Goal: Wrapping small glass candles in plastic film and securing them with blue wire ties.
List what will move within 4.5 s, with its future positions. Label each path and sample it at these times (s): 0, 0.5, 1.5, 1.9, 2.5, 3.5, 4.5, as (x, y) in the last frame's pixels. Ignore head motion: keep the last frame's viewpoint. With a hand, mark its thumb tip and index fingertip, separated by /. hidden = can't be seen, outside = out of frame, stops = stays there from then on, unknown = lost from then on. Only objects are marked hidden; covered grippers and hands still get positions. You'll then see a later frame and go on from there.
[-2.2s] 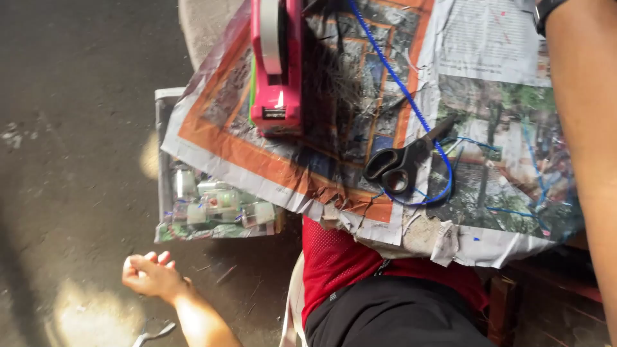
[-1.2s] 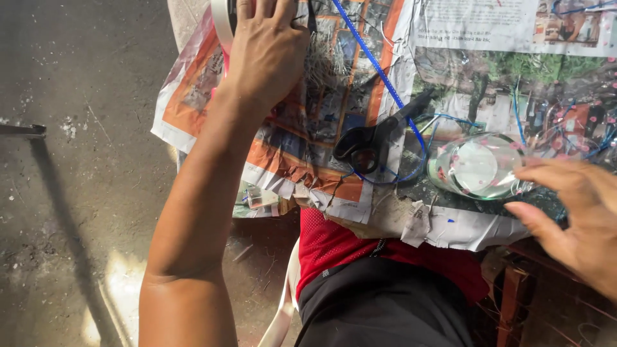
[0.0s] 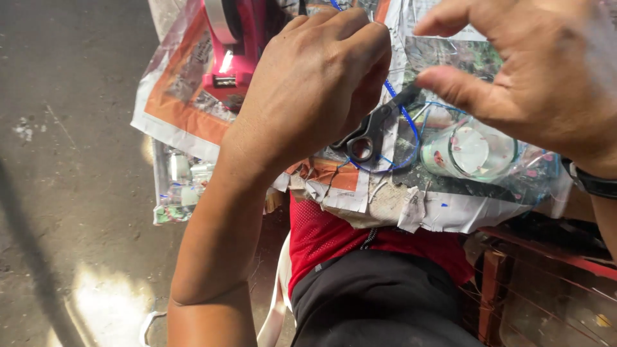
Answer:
glass candle in pink-dotted plastic film: (472, 152) (472, 152) (472, 152) (482, 142) (480, 157) stops
thin white string tie: hidden (411, 27) (426, 97) hidden hidden (432, 165) (432, 171)
left hand: (376, 64)/(368, 64) (432, 36)/(448, 27) (496, 54)/(478, 68) (449, 117)/(459, 118) (458, 182)/(468, 119) (473, 147)/(460, 143) (473, 147)/(463, 142)
right hand: (419, 68)/(430, 41) (417, 76)/(435, 71) (586, 149)/(588, 120) (477, 176)/(510, 121) (510, 180)/(503, 124) (589, 180)/(564, 154) (613, 184)/(583, 149)

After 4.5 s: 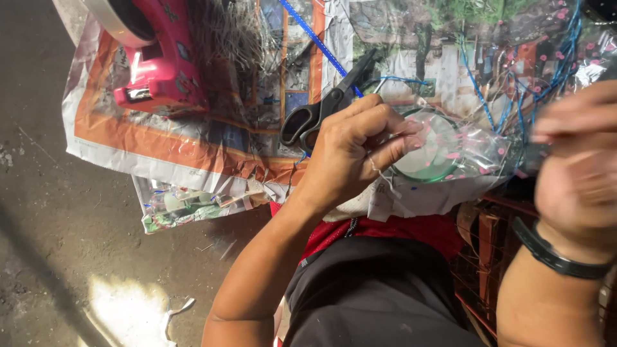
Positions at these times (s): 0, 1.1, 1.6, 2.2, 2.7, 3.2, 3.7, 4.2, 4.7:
glass candle in pink-dotted plastic film: (427, 145) (435, 144) (428, 141) (439, 140) (431, 140) (419, 143) (420, 155) (425, 189) (446, 166)
thin white string tie: (378, 172) (413, 178) (392, 173) hidden hidden (380, 175) (358, 139) hidden hidden
left hand: (418, 139)/(408, 133) (424, 144)/(414, 142) (426, 138)/(408, 139) (430, 135)/(420, 129) (426, 134)/(416, 124) (418, 139)/(407, 137) (377, 107)/(361, 106) (403, 114)/(404, 114) (375, 75)/(354, 91)
right hand: (584, 162)/(553, 118) (450, 146)/(444, 114) (440, 160)/(433, 121) (433, 152)/(438, 126) (442, 157)/(439, 136) (421, 145)/(420, 122) (460, 150)/(451, 148) (438, 178)/(434, 173) (448, 171)/(437, 151)

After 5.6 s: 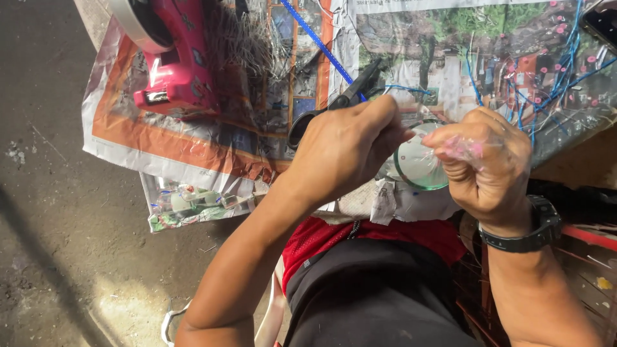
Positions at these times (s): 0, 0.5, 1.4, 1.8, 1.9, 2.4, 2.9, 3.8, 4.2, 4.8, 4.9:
glass candle in pink-dotted plastic film: (424, 157) (403, 129) (437, 144) (439, 144) (447, 136) (454, 130) (417, 136) (428, 149) (427, 148) (435, 150) (433, 151)
thin white string tie: (415, 127) (411, 148) (438, 152) (468, 177) (461, 173) (450, 168) hidden hidden (412, 156) (451, 147) (446, 129)
left hand: (408, 134)/(380, 137) (416, 188)/(419, 206) (425, 164)/(410, 165) (431, 138)/(425, 144) (439, 158)/(438, 146) (450, 154)/(448, 149) (456, 196)/(442, 192) (425, 142)/(426, 120) (428, 139)/(429, 129) (447, 123)/(443, 117) (451, 124)/(443, 110)
right hand: (442, 152)/(433, 137) (443, 131)/(444, 120) (458, 128)/(446, 133) (445, 122)/(433, 150) (439, 121)/(439, 152) (446, 122)/(439, 144) (424, 130)/(428, 130) (431, 138)/(426, 130) (434, 133)/(429, 130) (445, 127)/(449, 127) (447, 127)/(448, 130)

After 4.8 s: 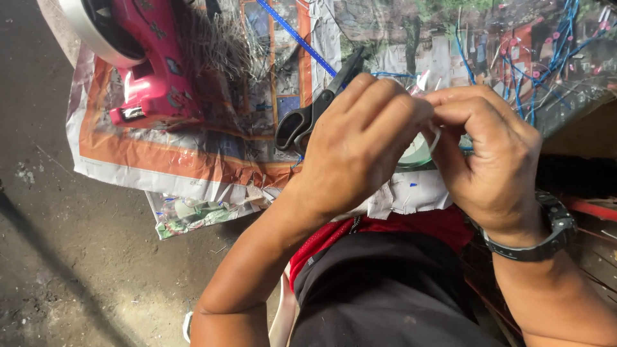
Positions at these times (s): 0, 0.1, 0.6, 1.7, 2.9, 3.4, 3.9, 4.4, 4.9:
glass candle in pink-dotted plastic film: (418, 143) (416, 144) (421, 143) (418, 136) (422, 143) (410, 130) stops
thin white string tie: (435, 138) (429, 119) (426, 118) (424, 157) (422, 127) (439, 126) (445, 116) (444, 110) (443, 120)
left hand: (425, 115)/(422, 108) (431, 115)/(421, 100) (418, 120)/(405, 125) (414, 89)/(380, 93) (406, 126)/(409, 122) (429, 112)/(424, 116) (438, 113)/(441, 107) (434, 117)/(430, 119) (428, 112)/(410, 109)
right hand: (428, 116)/(433, 115) (431, 116)/(433, 119) (435, 114)/(434, 121) (435, 186)/(432, 186) (433, 126)/(435, 129) (435, 119)/(442, 128) (446, 123)/(448, 126) (453, 113)/(469, 112) (472, 127)/(467, 124)

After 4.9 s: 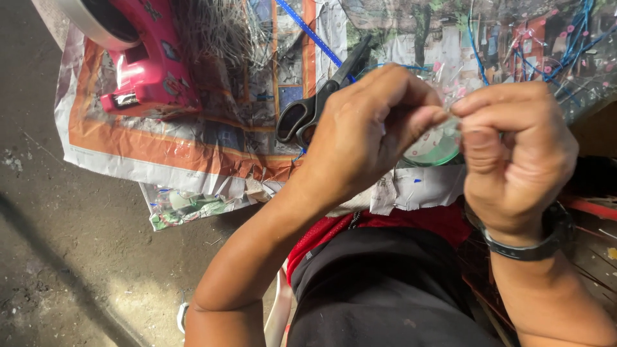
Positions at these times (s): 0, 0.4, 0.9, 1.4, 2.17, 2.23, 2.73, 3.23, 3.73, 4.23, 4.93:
black-handled scissors: (320, 100) (320, 100) (324, 100) (308, 105) (385, 226) (391, 220) (408, 204) (284, 128) (286, 121) stops
long blue ribbon tie: (330, 53) (330, 53) (330, 53) (330, 53) (330, 53) (330, 53) (330, 53) (330, 53) (341, 77) (342, 97) (293, 51)
thin white string tie: (453, 120) (436, 126) (425, 118) (416, 134) (455, 134) (457, 134) (470, 139) hidden hidden hidden hidden
left hand: (439, 111)/(419, 107) (378, 88)/(365, 103) (321, 124)/(304, 113) (292, 148)/(285, 118) (375, 291)/(391, 249) (383, 285)/(390, 251) (400, 265)/(411, 234) (272, 165)/(273, 130) (334, 153)/(330, 158) (378, 142)/(389, 148) (492, 75)/(491, 39)
right hand: (483, 128)/(476, 124) (497, 130)/(483, 138) (440, 125)/(437, 113) (427, 139)/(417, 127) (493, 142)/(491, 130) (493, 144)/(493, 132) (499, 148)/(498, 138) (532, 115)/(544, 77) (480, 179)/(503, 156) (417, 197)/(427, 156) (476, 46)/(477, 71)

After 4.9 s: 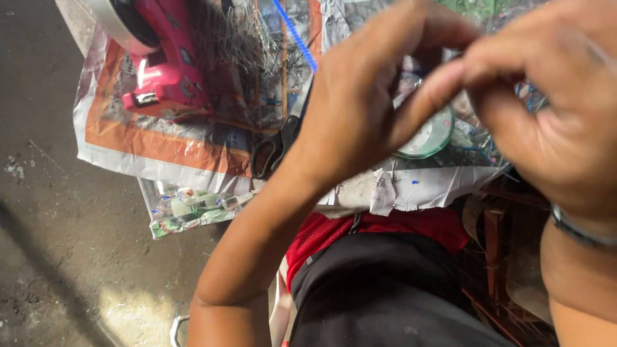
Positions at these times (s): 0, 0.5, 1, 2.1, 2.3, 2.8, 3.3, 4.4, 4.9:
glass candle in pink-dotted plastic film: (426, 130) (426, 130) (426, 130) (444, 117) (449, 118) (457, 115) (435, 110) (430, 112) (429, 113)
long blue ribbon tie: (305, 53) (285, 63) (312, 80) (327, 64) (325, 69) (336, 62) (310, 90) (334, 109) (352, 128)
left hand: (472, 69)/(472, 43) (386, 80)/(376, 89) (431, 133)/(422, 136) (453, 91)/(447, 88) (451, 99)/(440, 98) (458, 98)/(454, 102) (416, 144)/(400, 151) (449, 161)/(428, 174) (282, 143)/(268, 134)
right hand: (462, 54)/(463, 74) (444, 80)/(448, 78) (453, 129)/(459, 134) (459, 103)/(459, 101) (466, 97)/(465, 96) (481, 106)/(475, 99) (464, 92)/(472, 93) (455, 89)/(453, 86) (455, 153)/(487, 81)

